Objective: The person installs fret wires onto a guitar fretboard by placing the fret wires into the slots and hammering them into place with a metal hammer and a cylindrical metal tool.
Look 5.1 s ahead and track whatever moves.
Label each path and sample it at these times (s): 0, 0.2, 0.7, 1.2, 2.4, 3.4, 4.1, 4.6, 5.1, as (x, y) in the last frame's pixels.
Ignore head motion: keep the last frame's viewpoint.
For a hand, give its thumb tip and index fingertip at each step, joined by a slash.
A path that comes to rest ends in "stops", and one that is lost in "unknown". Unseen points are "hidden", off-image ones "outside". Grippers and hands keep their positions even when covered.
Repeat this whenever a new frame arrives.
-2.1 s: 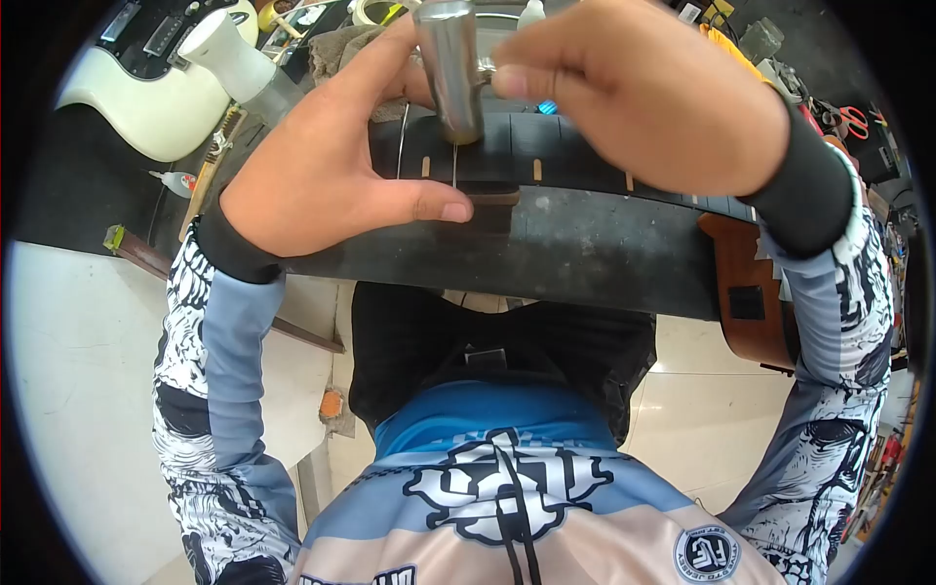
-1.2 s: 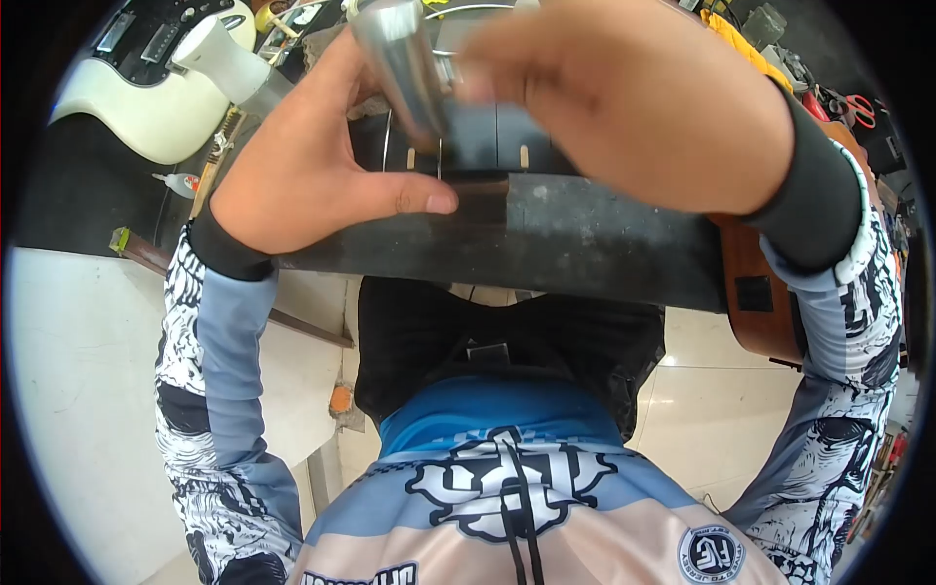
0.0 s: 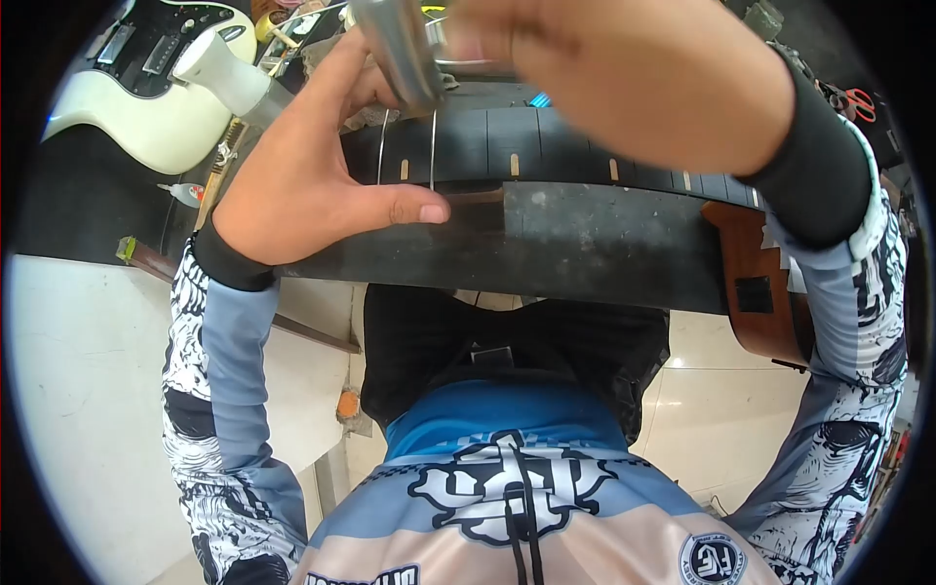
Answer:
steel fret hammer with brass face: (399, 50) hidden hidden hidden (456, 122) (471, 113) (453, 61) (454, 80) (450, 57)
left hand: (439, 215)/(390, 5) (435, 216)/(384, 32) (459, 237)/(452, 101) (468, 225)/(435, 99) (456, 216)/(452, 128) (455, 206)/(457, 112) (446, 208)/(456, 99) (444, 215)/(451, 94) (449, 214)/(439, 66)
right hand: (477, 43)/(548, 68) outside (693, 2)/(685, 27) (660, 12)/(650, 24) (502, 141)/(502, 125) (509, 131)/(497, 117) (483, 75)/(477, 71) (472, 97)/(480, 77) (473, 70)/(469, 50)

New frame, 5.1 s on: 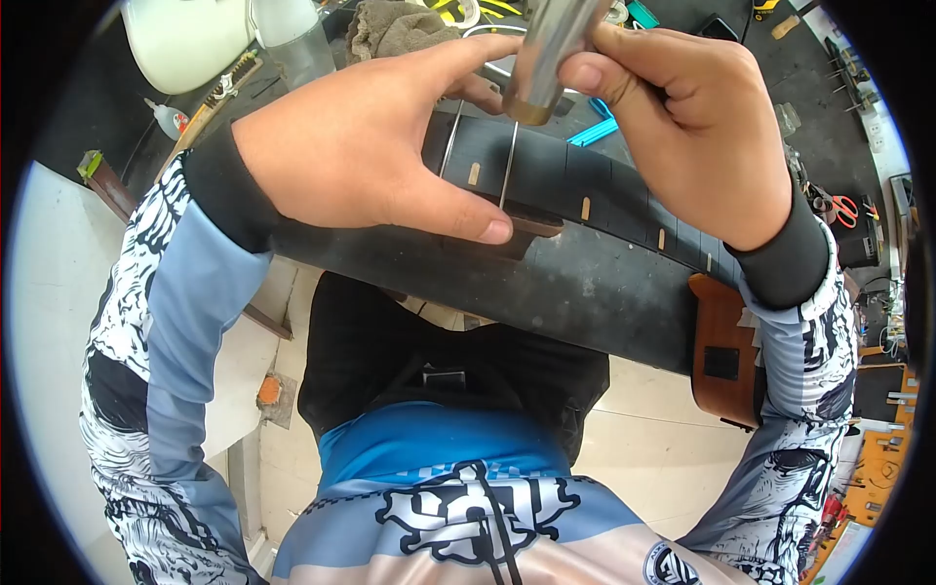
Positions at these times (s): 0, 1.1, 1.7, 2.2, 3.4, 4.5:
steel fret hammer with brass face: (547, 53) (532, 60) (510, 67) (522, 51) (474, 60) (454, 75)
left hand: (479, 224)/(512, 58) (485, 231)/(474, 107) (478, 238)/(481, 107) (487, 234)/(486, 101) (449, 199)/(445, 114) (458, 197)/(453, 113)
right hand: (571, 76)/(567, 54) (577, 79)/(595, 98) (557, 80)/(586, 103) (559, 43)/(575, 70) (574, 158)/(471, 92) (558, 167)/(494, 94)

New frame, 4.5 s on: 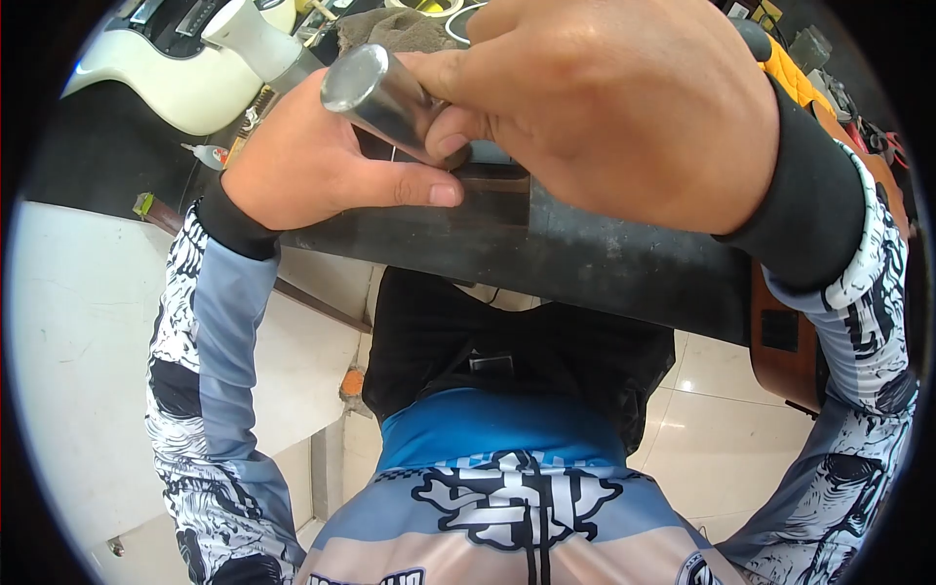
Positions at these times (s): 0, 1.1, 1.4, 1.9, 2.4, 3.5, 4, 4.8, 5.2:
steel fret hammer with brass face: (392, 102) (400, 93) (382, 87) (351, 81) (369, 102) (393, 59) hidden hidden hidden
left hand: (452, 203)/(443, 121) (454, 195)/(441, 116) (443, 204)/(428, 117) (441, 212)/(427, 118) (440, 217)/(413, 140) (440, 210)/(442, 89) (503, 214)/(495, 87) (521, 224)/(456, 81) (516, 225)/(444, 106)
right hand: (526, 159)/(438, 106) (520, 153)/(445, 116) (505, 154)/(429, 118) (499, 152)/(411, 113) (497, 153)/(402, 115) (459, 26)/(457, 18) outside unknown

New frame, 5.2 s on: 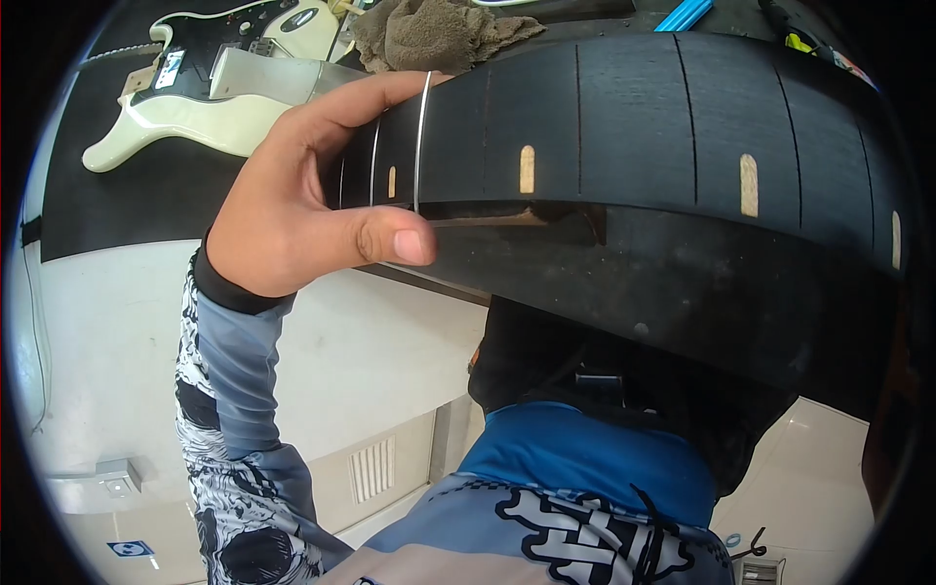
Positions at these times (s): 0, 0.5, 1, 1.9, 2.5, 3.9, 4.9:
steel fret hammer with brass face: hidden hidden hidden hidden hidden (152, 23) (196, 26)
left hand: (442, 274)/(430, 90) (508, 291)/(462, 101) (535, 305)/(490, 106) (461, 355)/(472, 68) (469, 390)/(514, 50) (390, 364)/(203, 80) (350, 324)/(232, 107)

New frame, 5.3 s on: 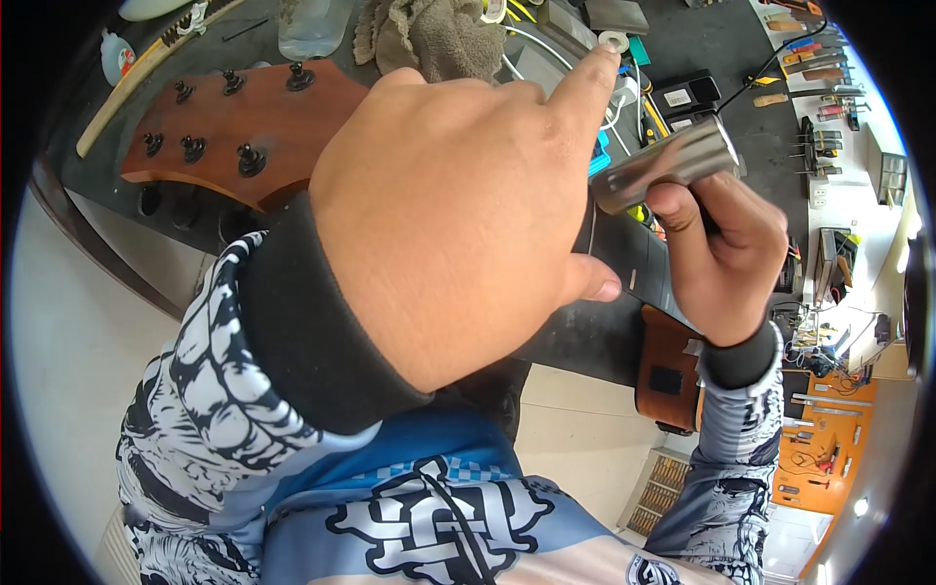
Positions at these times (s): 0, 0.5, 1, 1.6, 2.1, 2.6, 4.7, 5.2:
steel fret hammer with brass face: (667, 165) (749, 142) (714, 204) (688, 200) (689, 199) (687, 201) (687, 201) (735, 231)
left hand: (551, 279)/(595, 73) (564, 268)/(604, 127) (521, 305)/(585, 171) (535, 359)/(566, 166) (530, 366)/(568, 167) (531, 367)/(571, 168) unknown
right hand: (647, 185)/(652, 182) (739, 149)/(726, 161) (707, 215)/(707, 227) (690, 209)/(667, 201) (685, 199)/(660, 189) (682, 195)/(656, 185) (691, 185)/(666, 181) (725, 246)/(728, 236)

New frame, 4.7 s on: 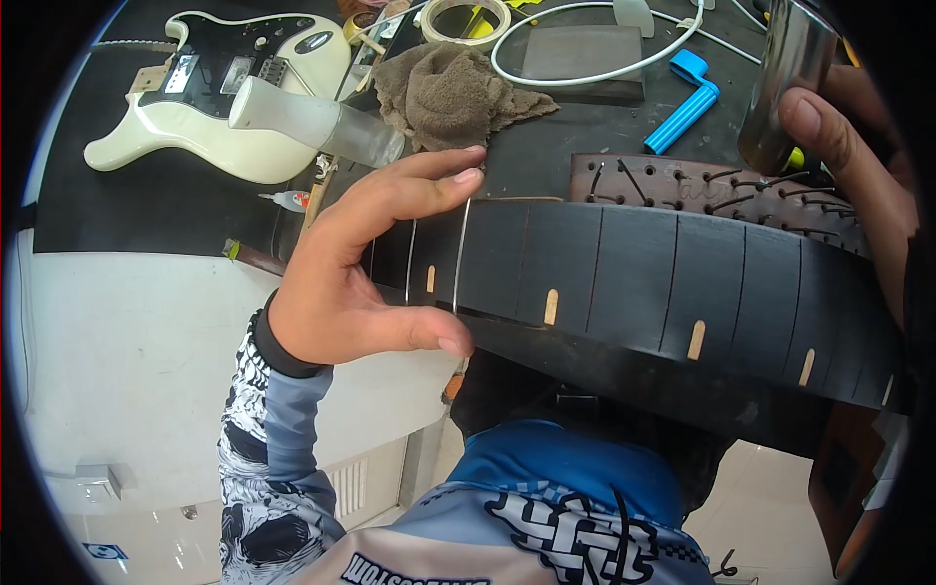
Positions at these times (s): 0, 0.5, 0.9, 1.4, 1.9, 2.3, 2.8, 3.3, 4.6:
steel fret hammer with brass face: (787, 85) (814, 76) (472, 223) (478, 251) (484, 219) (459, 235) (408, 278) (260, 284) (448, 250)
right hand: (744, 48)/(748, 71) (807, 139)/(823, 107) (494, 274)/(493, 268) (487, 315)/(487, 278) (496, 284)/(498, 268) (469, 302)/(468, 263) (456, 328)/(396, 262) (311, 321)/(370, 228) (468, 281)/(467, 253)

